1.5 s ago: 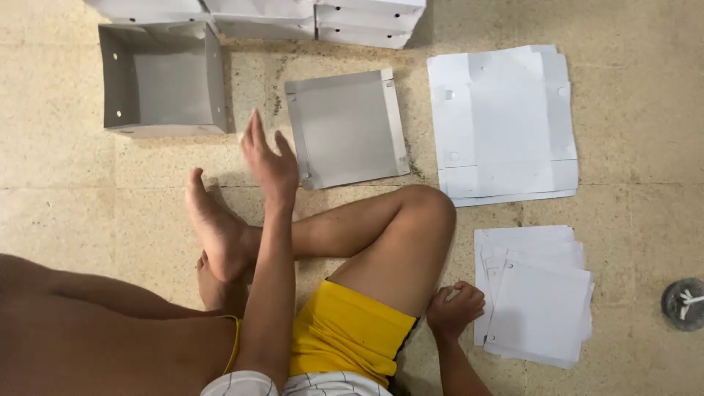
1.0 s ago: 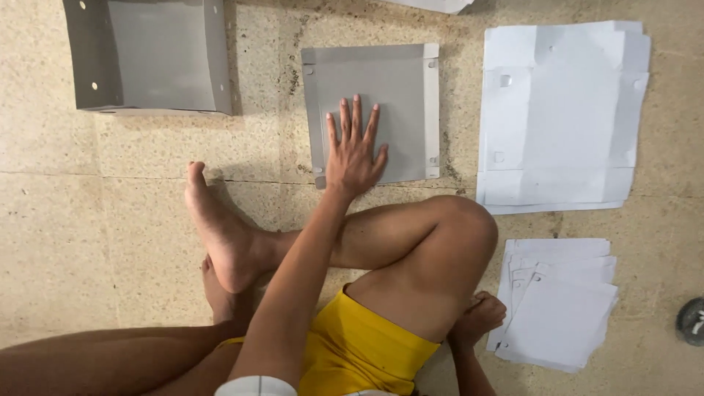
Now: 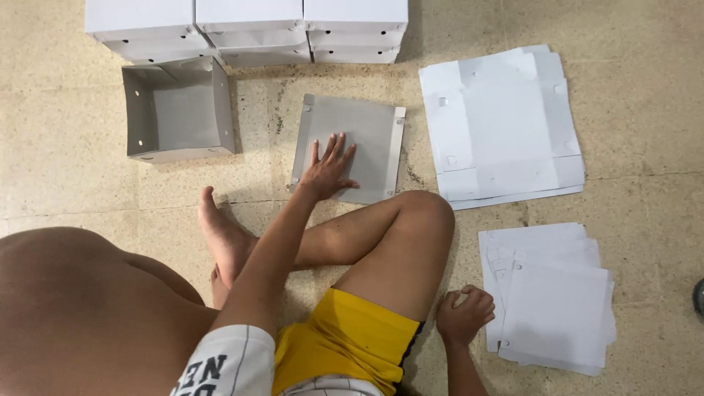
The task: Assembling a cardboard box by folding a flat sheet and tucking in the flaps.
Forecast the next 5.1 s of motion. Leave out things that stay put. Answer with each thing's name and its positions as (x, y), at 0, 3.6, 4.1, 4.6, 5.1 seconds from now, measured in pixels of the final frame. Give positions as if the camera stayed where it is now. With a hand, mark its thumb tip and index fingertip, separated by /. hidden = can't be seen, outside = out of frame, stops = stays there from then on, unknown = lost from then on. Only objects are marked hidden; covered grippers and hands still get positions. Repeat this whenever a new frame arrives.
flat gray cardboard lid sheet: (348, 150) (323, 152) stops
left hand: (358, 186)/(354, 144) (334, 205)/(331, 172) (326, 208)/(330, 173) stops
right hand: (457, 298)/(463, 294) (467, 229)/(448, 230) (460, 228)/(456, 233) (455, 240)/(458, 245) (458, 240)/(453, 246)

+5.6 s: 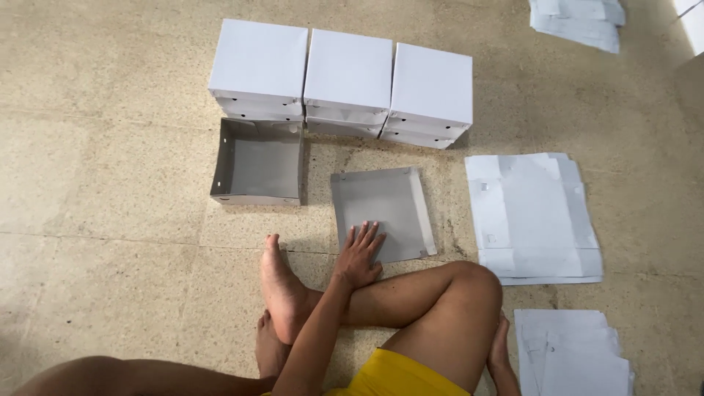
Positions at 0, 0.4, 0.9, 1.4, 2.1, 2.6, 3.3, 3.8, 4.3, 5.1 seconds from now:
left hand: (383, 266)/(387, 234) (382, 268)/(386, 235) (382, 267)/(386, 237) (386, 268)/(384, 236) (388, 265)/(385, 236) (388, 263)/(385, 235) (385, 259)/(379, 234) (357, 248)/(357, 240) (361, 245)/(358, 240) (353, 275)/(356, 239)
right hand: (508, 310)/(482, 308) (498, 297)/(497, 304) (465, 276)/(465, 264) (474, 273)/(466, 266) (421, 252)/(426, 221) (429, 254)/(423, 233) (431, 244)/(431, 243) (432, 247)/(434, 244) (433, 248)/(439, 240) (435, 251)/(432, 246)

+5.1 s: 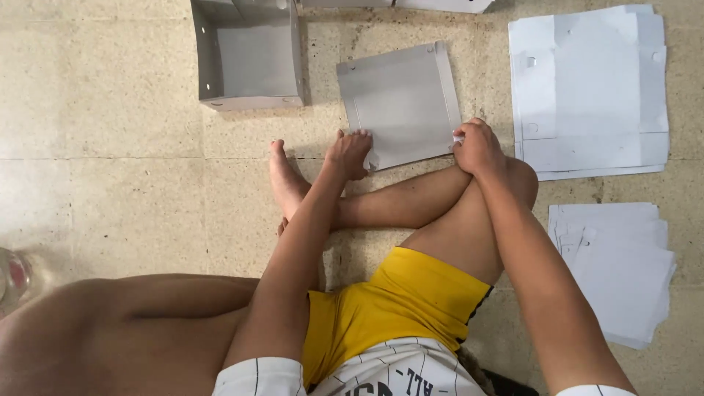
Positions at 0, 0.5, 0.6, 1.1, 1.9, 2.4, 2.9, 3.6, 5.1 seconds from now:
left hand: (367, 177)/(369, 137) (356, 154)/(366, 147) (357, 154)/(365, 145) (355, 165)/(360, 164) (364, 161)/(376, 156) (377, 167)/(375, 170) (384, 155)/(395, 147) (414, 145)/(405, 125) (414, 143)/(420, 115)
right hand: (458, 145)/(455, 139) (458, 152)/(455, 119) (456, 156)/(452, 127) (452, 156)/(460, 123) (445, 142)/(463, 124) (446, 139)/(454, 131) (435, 134)/(449, 136) (427, 118)/(435, 111) (430, 119)/(414, 100)

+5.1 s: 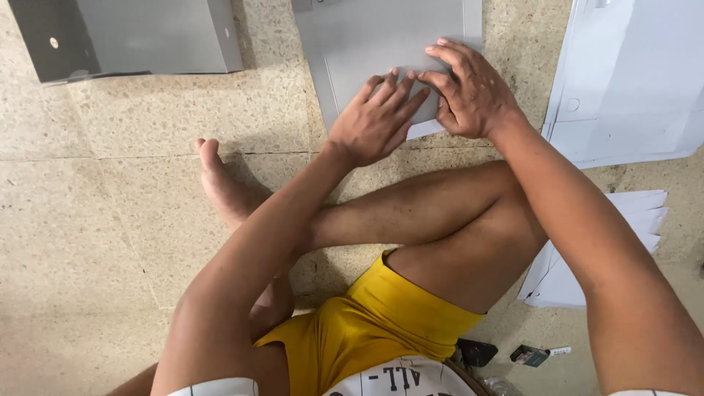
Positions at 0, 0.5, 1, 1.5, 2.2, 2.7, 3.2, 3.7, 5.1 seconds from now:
left hand: (415, 135)/(427, 92) (426, 134)/(429, 82) (424, 134)/(430, 82) (426, 132)/(434, 85) (428, 87)/(443, 54) unknown
right hand: (440, 101)/(422, 73) (420, 135)/(418, 77) (436, 92)/(423, 74) (435, 96)/(423, 76) (464, 172)/(461, 169) (442, 277)/(440, 248) (388, 257)/(387, 240) (419, 186)/(422, 158) (459, 142)/(453, 125)

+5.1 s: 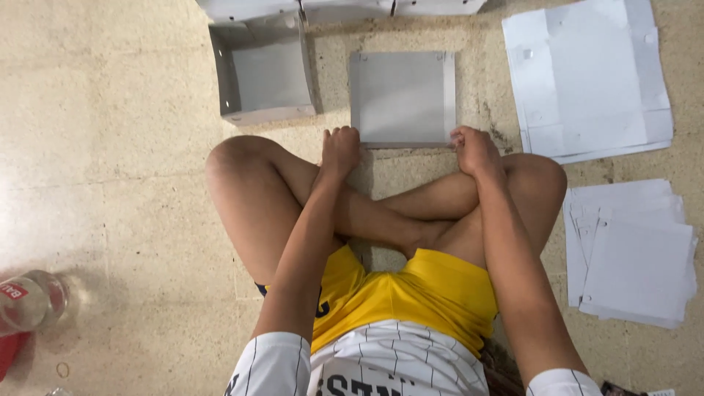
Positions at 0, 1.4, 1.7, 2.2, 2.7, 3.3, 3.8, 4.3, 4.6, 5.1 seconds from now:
left hand: (354, 145)/(354, 144) (371, 147)/(374, 136) (376, 154)/(375, 137) (373, 145)/(366, 107) (381, 147)/(387, 109) (391, 161)/(406, 143) (389, 164)/(402, 147) (388, 157)/(392, 145) (390, 153)/(388, 143) (379, 145)/(375, 128)
right hand: (459, 143)/(453, 135) (432, 148)/(426, 139) (422, 154)/(425, 148) (425, 145)/(426, 127) (430, 139)/(423, 118) (423, 142)/(420, 121) (418, 138)/(418, 132) (425, 136)/(425, 122) (419, 138)/(424, 140) (411, 142)/(412, 137)

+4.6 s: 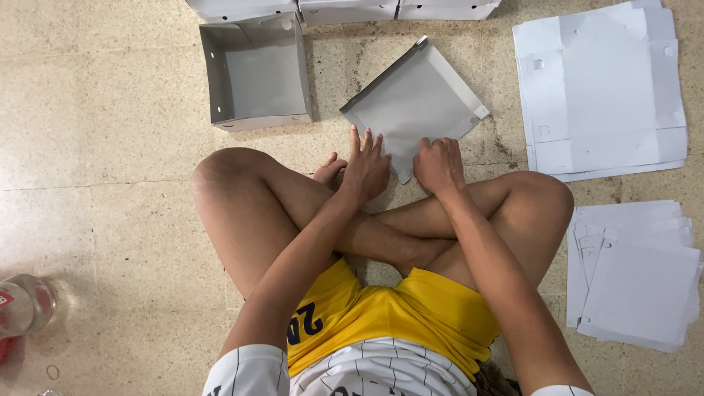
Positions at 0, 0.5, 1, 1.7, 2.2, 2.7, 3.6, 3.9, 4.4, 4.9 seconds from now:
flat gray cardboard lid sheet: (415, 109) (410, 107) (402, 103) (403, 103) (399, 107) (397, 106) (397, 106) (396, 107) (395, 100) (396, 100)
left hand: (389, 170)/(388, 158) (378, 161)/(374, 142) (379, 169)/(372, 147) (367, 167)/(373, 145) (358, 162)/(364, 154) (356, 148)/(359, 140) (366, 160)/(364, 149) (372, 167)/(366, 151) (369, 148)/(360, 136) (367, 155)/(370, 153)
right hand: (420, 153)/(425, 155) (411, 159)/(412, 153) (415, 159)/(408, 134) (419, 157)/(413, 132) (446, 158)/(442, 128) (452, 148)/(449, 129) (460, 139)/(453, 128) (454, 137)/(450, 127) (438, 142)/(442, 122) (435, 141)/(430, 139)

